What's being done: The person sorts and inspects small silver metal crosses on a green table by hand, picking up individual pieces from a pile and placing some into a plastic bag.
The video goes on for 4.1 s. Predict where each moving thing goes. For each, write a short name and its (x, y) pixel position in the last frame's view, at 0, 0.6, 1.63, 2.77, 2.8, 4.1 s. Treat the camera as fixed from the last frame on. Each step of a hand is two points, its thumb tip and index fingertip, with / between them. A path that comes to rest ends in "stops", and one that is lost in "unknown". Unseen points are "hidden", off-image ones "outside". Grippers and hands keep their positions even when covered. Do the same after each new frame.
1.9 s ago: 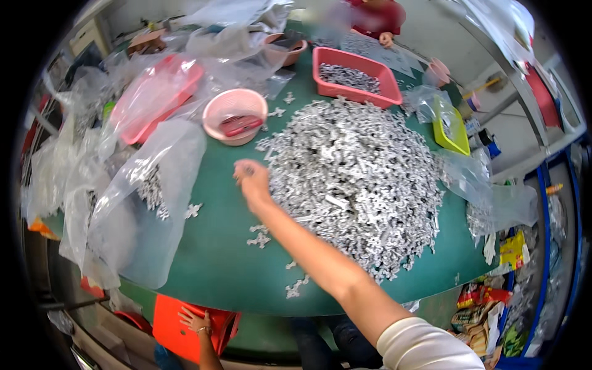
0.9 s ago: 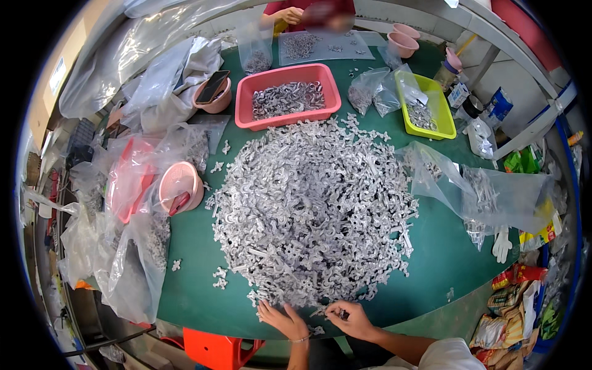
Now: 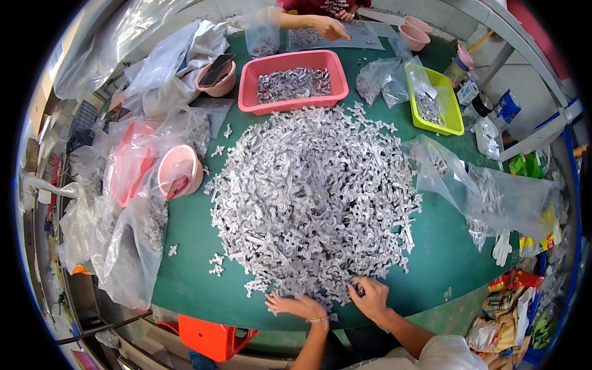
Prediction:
red plastic stool: (212, 338) (212, 338) (212, 338) (222, 324) (227, 326) hidden
left hand: (295, 292)/(272, 293) (289, 309)/(268, 301) (222, 317)/(216, 311) (235, 348)/(241, 338) (239, 349)/(243, 339) (249, 339)/(247, 338)
right hand: (352, 286)/(355, 281) (376, 278)/(360, 265) (181, 228)/(174, 219) (321, 349)/(318, 346) (326, 349)/(323, 345) (355, 339)/(356, 337)

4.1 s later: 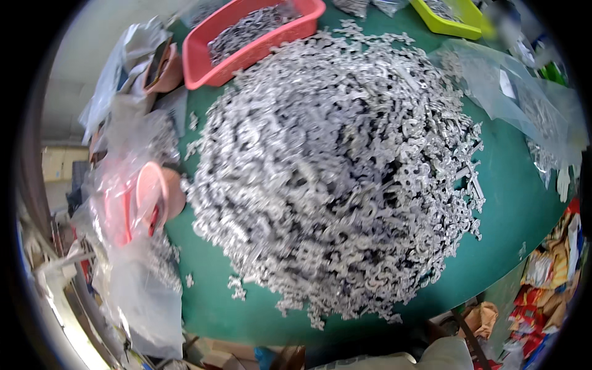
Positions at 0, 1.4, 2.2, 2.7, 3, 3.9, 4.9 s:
left hand: (304, 337)/(303, 336) (331, 355)/(327, 346) outside (339, 315)/(324, 310) (330, 286)/(322, 283) (266, 255)/(263, 248) (331, 318)/(324, 313)
right hand: (418, 306)/(418, 303) (460, 289)/(459, 280) (373, 251)/(381, 245) (399, 263)/(406, 249) (378, 273)/(383, 263) (360, 306)/(359, 296) (344, 300)/(336, 307)

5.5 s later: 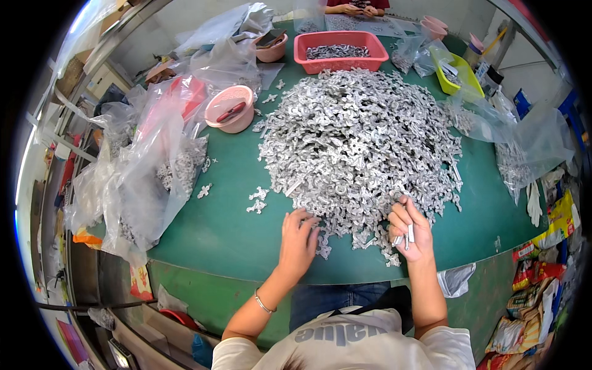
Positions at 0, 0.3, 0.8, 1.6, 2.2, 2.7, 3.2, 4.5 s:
bunch of silver metal strips: (405, 235) (425, 216) (453, 199) (465, 163) (463, 197) (479, 220) (561, 125) hidden
left hand: (317, 232)/(317, 220) (313, 219)/(310, 200) (293, 195)/(286, 186) (311, 199)/(313, 201) (409, 204)/(411, 195) (475, 219)/(485, 205) (435, 237)/(442, 226) (423, 271)/(426, 246)
right hand: (411, 199)/(405, 203) (413, 212)/(415, 207) (447, 198)/(449, 192) (453, 163)/(454, 159) (472, 179)/(467, 177) (489, 198)/(485, 202) (565, 109)/(563, 111) (452, 246)/(447, 246)

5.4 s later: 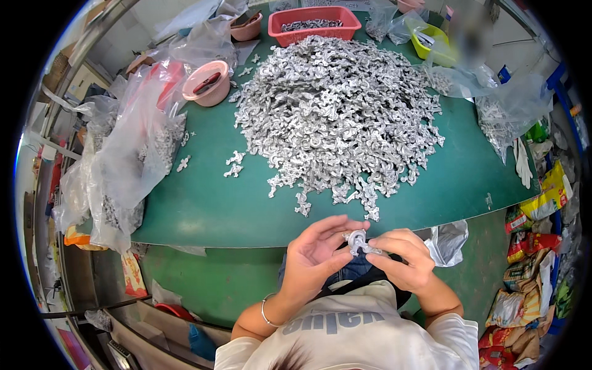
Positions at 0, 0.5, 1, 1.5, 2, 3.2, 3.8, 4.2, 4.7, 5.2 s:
silver metal cross: (359, 243) (358, 230) (235, 208) (212, 202) stops
silver metal cross: hidden hidden hidden (390, 187) (364, 222) (212, 210) stops
silver metal cross: hidden hidden hidden hidden (389, 191) (389, 191) (363, 233) (366, 243) (365, 241) (371, 238)
left hand: (352, 255)/(351, 219) (351, 243)/(337, 192) (235, 206)/(231, 193) (276, 216)/(273, 199) (347, 230)/(351, 216) (210, 223)/(207, 224) (343, 244)/(347, 233) (347, 247)/(351, 244) (343, 242)/(353, 244) (352, 238)/(360, 240)
right hand: (374, 260)/(372, 252) (365, 246)/(375, 232) (401, 189)/(406, 179) (404, 192)/(403, 185) (376, 227)/(376, 213) (396, 203)/(403, 188) (369, 244)/(376, 223) (378, 237)/(374, 235) (379, 229)/(374, 233) (386, 229)/(380, 229)

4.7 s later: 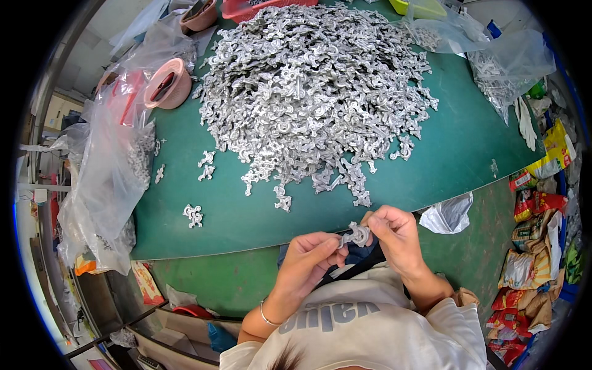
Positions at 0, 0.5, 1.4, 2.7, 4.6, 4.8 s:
silver metal cross: (356, 235) (364, 228) (485, 128) (455, 114) outside outside
left hand: (330, 241)/(341, 242) (341, 232)/(351, 232) (352, 221)/(354, 206) (335, 215)/(345, 205) (258, 198)/(231, 191) (253, 194)/(226, 195)
right hand: (371, 221)/(365, 225) (379, 219)/(373, 219) (491, 134)/(493, 135) (460, 123)/(464, 109) outside outside

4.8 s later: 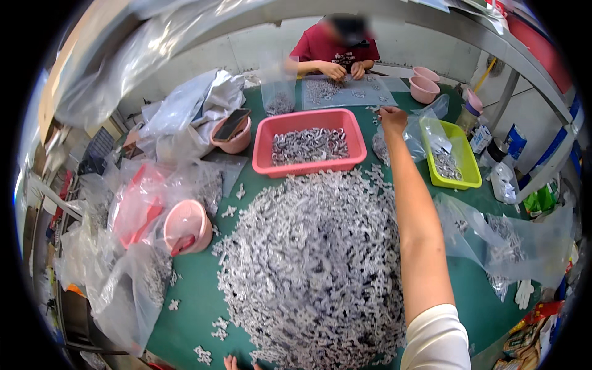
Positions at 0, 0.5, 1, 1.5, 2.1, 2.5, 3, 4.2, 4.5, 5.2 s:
silver metal cross: (375, 110) (369, 105) (370, 108) (373, 110) (374, 110) (401, 191) (483, 323) (474, 349) stops
left hand: (257, 363)/(235, 358) (257, 363)/(238, 358) (256, 364)/(242, 357) (257, 363)/(247, 355) (256, 362)/(244, 353) (255, 361)/(240, 354) outside/(261, 362) outside outside outside
right hand: (380, 109)/(379, 110) (375, 107)/(376, 107) (377, 108)/(376, 109) (380, 112)/(380, 112) (382, 109)/(382, 110) (389, 184)/(387, 181) (488, 314)/(490, 312) outside/(383, 366) outside outside

